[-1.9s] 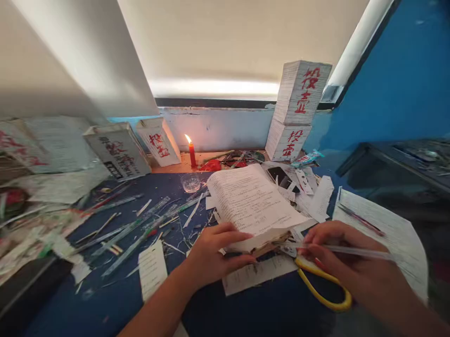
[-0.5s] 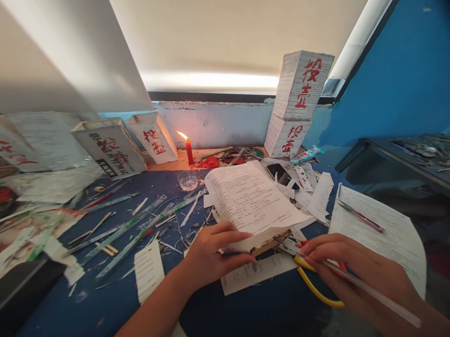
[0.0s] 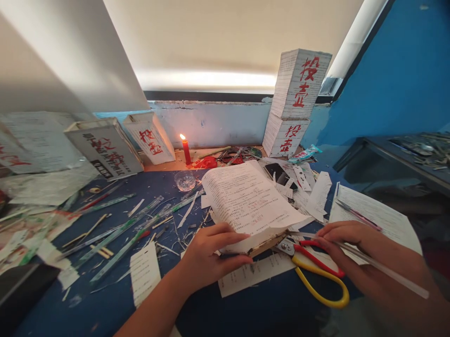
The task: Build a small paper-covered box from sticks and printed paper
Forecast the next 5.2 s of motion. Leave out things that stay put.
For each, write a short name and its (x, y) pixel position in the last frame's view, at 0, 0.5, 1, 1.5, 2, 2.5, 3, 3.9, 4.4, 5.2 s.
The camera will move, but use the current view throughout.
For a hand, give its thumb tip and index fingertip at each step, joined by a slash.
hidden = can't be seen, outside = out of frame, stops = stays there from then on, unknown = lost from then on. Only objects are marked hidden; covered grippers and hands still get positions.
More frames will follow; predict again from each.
printed paper sheet: (249, 201) (248, 203) (252, 207) (252, 208) (249, 206) (250, 203) (260, 196) (253, 170) (249, 166) (247, 167)
wooden stick box frame: (264, 244) (265, 248) (269, 258) hidden hidden hidden (276, 243) (270, 207) (270, 199) (269, 198)
translucent hot glue stick: (373, 264) (335, 233) (323, 236) (306, 256) (324, 238) (308, 216) (309, 214) (287, 168) (279, 164) (280, 157)
left hand: (251, 263)/(250, 238) (250, 265)/(254, 243) (236, 266)/(258, 259) (263, 281)/(278, 261) (249, 270)/(265, 255) (251, 252)/(260, 241) (250, 230)/(257, 220) (247, 185)/(254, 182) (248, 177)/(255, 182) (245, 175)/(251, 176)
right hand: (325, 246)/(322, 242) (321, 240)/(297, 219) (307, 240)/(291, 233) (287, 261)/(272, 247) (299, 246)/(290, 229) (287, 230)/(276, 224) (294, 213)/(285, 208) (272, 179)/(265, 182) (265, 171)/(258, 175) (266, 166)/(256, 173)

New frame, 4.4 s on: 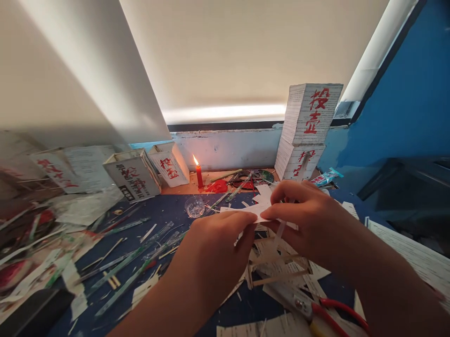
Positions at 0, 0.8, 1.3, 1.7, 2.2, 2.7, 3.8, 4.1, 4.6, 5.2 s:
printed paper sheet: (253, 211) (252, 211) (253, 211) (249, 211) (249, 211) (245, 212) (241, 212) (242, 213) (245, 212) (249, 214)
wooden stick box frame: (276, 256) (275, 253) (274, 252) (273, 252) (273, 252) (273, 254) (271, 253) (271, 254) (273, 252) (275, 245)
translucent hot glue stick: (287, 211) (289, 200) (290, 201) (288, 201) (287, 201) (285, 200) (280, 203) (281, 201) (283, 199) (328, 130)
left hand: (251, 225)/(260, 230) (248, 222)/(256, 222) (248, 223)/(254, 224) (255, 226)/(253, 226) (255, 228)/(255, 226) (255, 230)/(258, 228) (252, 237)/(261, 238) (252, 235)/(263, 234) (251, 235)/(258, 229) (252, 237)/(252, 233)
right hand: (272, 216)/(263, 221) (272, 210)/(262, 216) (271, 212)/(260, 217) (270, 212)/(262, 221) (267, 216)/(259, 220) (262, 218)/(250, 219) (260, 222)/(246, 221) (262, 219)/(248, 222) (263, 216)/(251, 218) (284, 116)/(267, 142)

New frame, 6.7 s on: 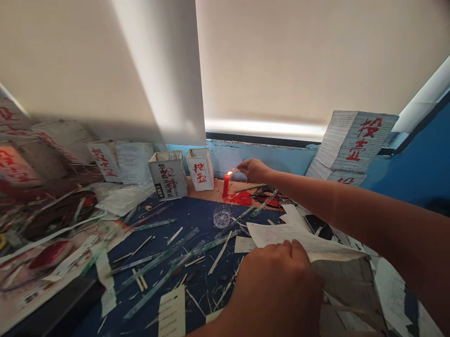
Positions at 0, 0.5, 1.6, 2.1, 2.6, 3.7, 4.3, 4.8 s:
printed paper sheet: (304, 242) (303, 242) (303, 241) (300, 238) (304, 252) (300, 243) stops
wooden stick box frame: (342, 296) (343, 295) (341, 293) (339, 279) (345, 283) stops
translucent hot glue stick: (237, 169) hidden (237, 170) (309, 141) (448, 331) (365, 300) (366, 298) (443, 322)
left hand: (309, 287)/(302, 281) (310, 298)/(302, 289) (307, 277)/(300, 275) (312, 264)/(298, 263) (319, 266)/(297, 271) (318, 268)/(297, 271) (323, 270)/(298, 270) (317, 267)/(297, 270)

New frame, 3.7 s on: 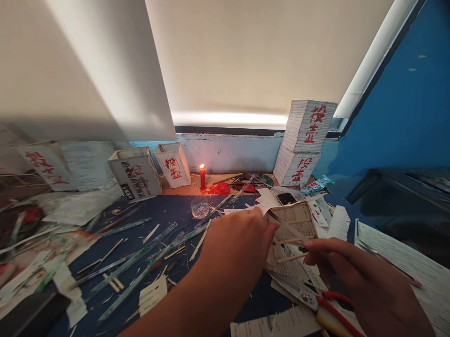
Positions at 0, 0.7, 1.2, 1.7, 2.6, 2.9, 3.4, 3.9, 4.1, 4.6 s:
printed paper sheet: (262, 211) (261, 210) (262, 210) (262, 212) (274, 211) (277, 213) (291, 242) (283, 276) (280, 273) (280, 270)
wooden stick box frame: (290, 232) (291, 232) (292, 233) (291, 233) (293, 238) (299, 251) (317, 296) hidden hidden hidden
translucent hot glue stick: (306, 240) (305, 237) (351, 241) (398, 244) (343, 267) (345, 287) (366, 325) (356, 268) (325, 252) (330, 252)
left hand: (274, 225)/(260, 233) (277, 226)/(261, 232) (273, 225)/(260, 232) (272, 225)/(260, 228) (278, 228)/(279, 213) (286, 236)/(292, 231) (306, 293)/(313, 284) (269, 276)/(239, 235) (258, 252)/(238, 230) (255, 250)/(253, 240)

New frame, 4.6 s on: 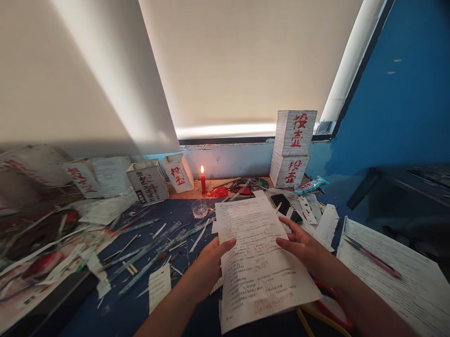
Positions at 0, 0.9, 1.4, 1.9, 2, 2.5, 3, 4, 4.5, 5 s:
printed paper sheet: (259, 257) (254, 234) (259, 242) (259, 239) (260, 240) (260, 241) (264, 249) (267, 250) stops
wooden stick box frame: hidden hidden hidden hidden hidden (268, 210) (257, 213) stops
translucent hot glue stick: (300, 241) (304, 238) (318, 267) (316, 224) (315, 222) hidden hidden hidden hidden hidden
left hand: (237, 239)/(239, 234) (230, 223)/(229, 217) (230, 257)/(232, 240) (236, 225)/(235, 209) (236, 225)/(236, 212) (239, 230)/(241, 223) (238, 248)/(248, 230) (266, 195)/(261, 196) (269, 196)/(267, 195) (259, 188)/(258, 189)
right hand: (277, 236)/(278, 219) (282, 227)/(280, 209) (293, 259)/(286, 242) (292, 221)/(290, 204) (289, 218)/(286, 204) (290, 222)/(282, 223) (296, 244)/(288, 230) stops

